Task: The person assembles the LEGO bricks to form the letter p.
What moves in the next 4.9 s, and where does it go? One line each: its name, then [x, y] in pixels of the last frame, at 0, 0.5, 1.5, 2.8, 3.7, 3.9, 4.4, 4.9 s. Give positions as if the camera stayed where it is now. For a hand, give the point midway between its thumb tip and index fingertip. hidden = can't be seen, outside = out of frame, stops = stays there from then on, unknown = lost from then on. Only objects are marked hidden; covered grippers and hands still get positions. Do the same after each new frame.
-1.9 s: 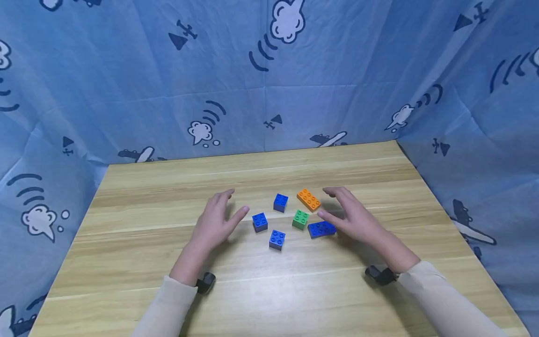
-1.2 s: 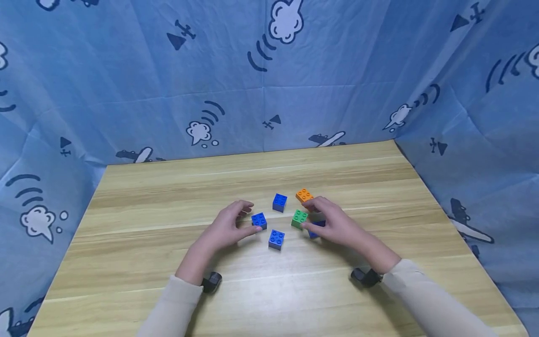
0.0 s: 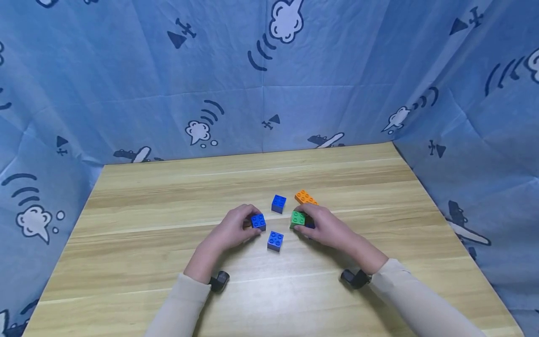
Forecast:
green 2x2 brick: [297, 220] [290, 214] [269, 216] [263, 217] stops
right hand: [303, 220] [295, 215] [274, 218] [269, 219] [269, 220] [270, 220] [282, 213] [314, 193]

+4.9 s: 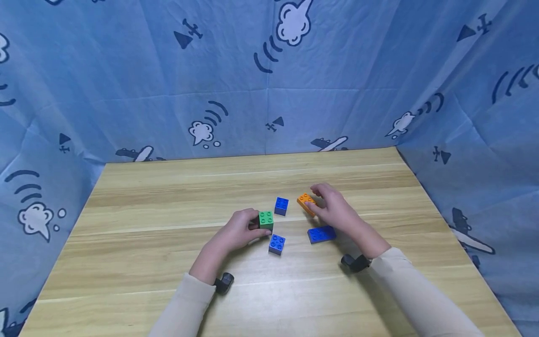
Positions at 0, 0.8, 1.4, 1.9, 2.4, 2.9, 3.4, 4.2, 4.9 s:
orange 2x4 brick: [307, 201] [307, 201] [309, 197] [303, 193] [287, 203] [278, 206] [274, 210] stops
right hand: [317, 196] [315, 201] [316, 195] [307, 193] [291, 204] [282, 209] [278, 213] stops

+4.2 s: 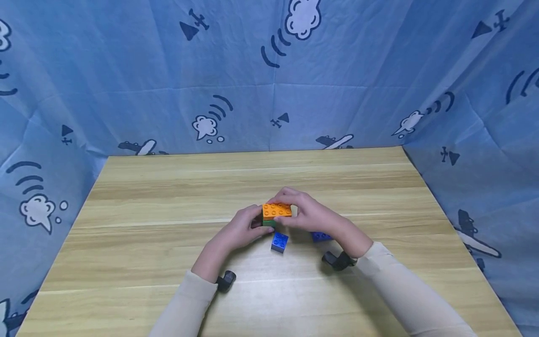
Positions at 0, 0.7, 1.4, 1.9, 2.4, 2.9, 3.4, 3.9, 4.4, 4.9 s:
right hand: [281, 213] [281, 214] [281, 214] [281, 215] [280, 215] [281, 215] [290, 199] [298, 201] [293, 204] [293, 204]

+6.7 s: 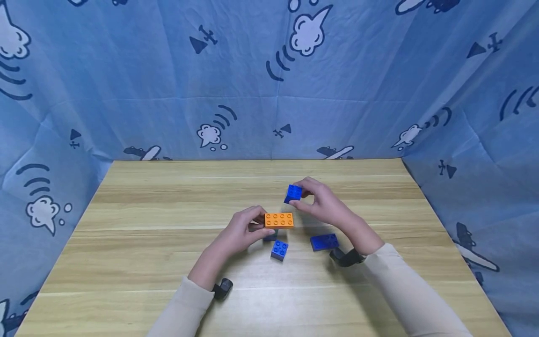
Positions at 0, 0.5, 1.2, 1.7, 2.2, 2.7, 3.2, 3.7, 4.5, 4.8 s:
blue 2x2 brick: [293, 194] [288, 197] [278, 208] [275, 209] [273, 211] stops
right hand: [299, 197] [294, 200] [284, 211] [281, 213] [280, 214] [280, 216] stops

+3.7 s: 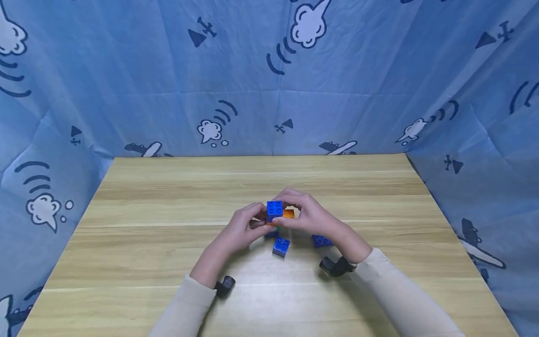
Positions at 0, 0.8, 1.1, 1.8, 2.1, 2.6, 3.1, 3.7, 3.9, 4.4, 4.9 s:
right hand: [280, 215] [280, 215] [280, 215] [282, 216] [281, 216] [283, 217] [296, 232] [288, 246] stops

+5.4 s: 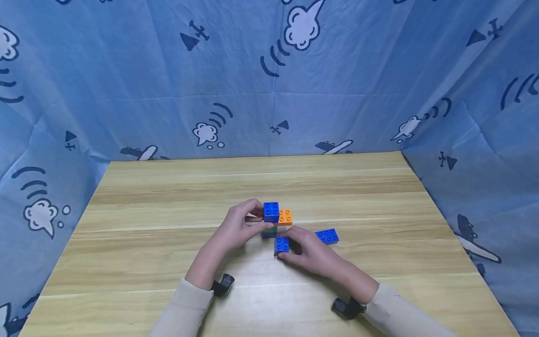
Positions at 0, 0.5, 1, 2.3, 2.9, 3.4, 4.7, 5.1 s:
blue 2x2 brick: [281, 246] [289, 244] [298, 235] [305, 212] [298, 210] stops
right hand: [286, 246] [295, 245] [304, 236] [309, 213] [303, 210] [299, 211] stops

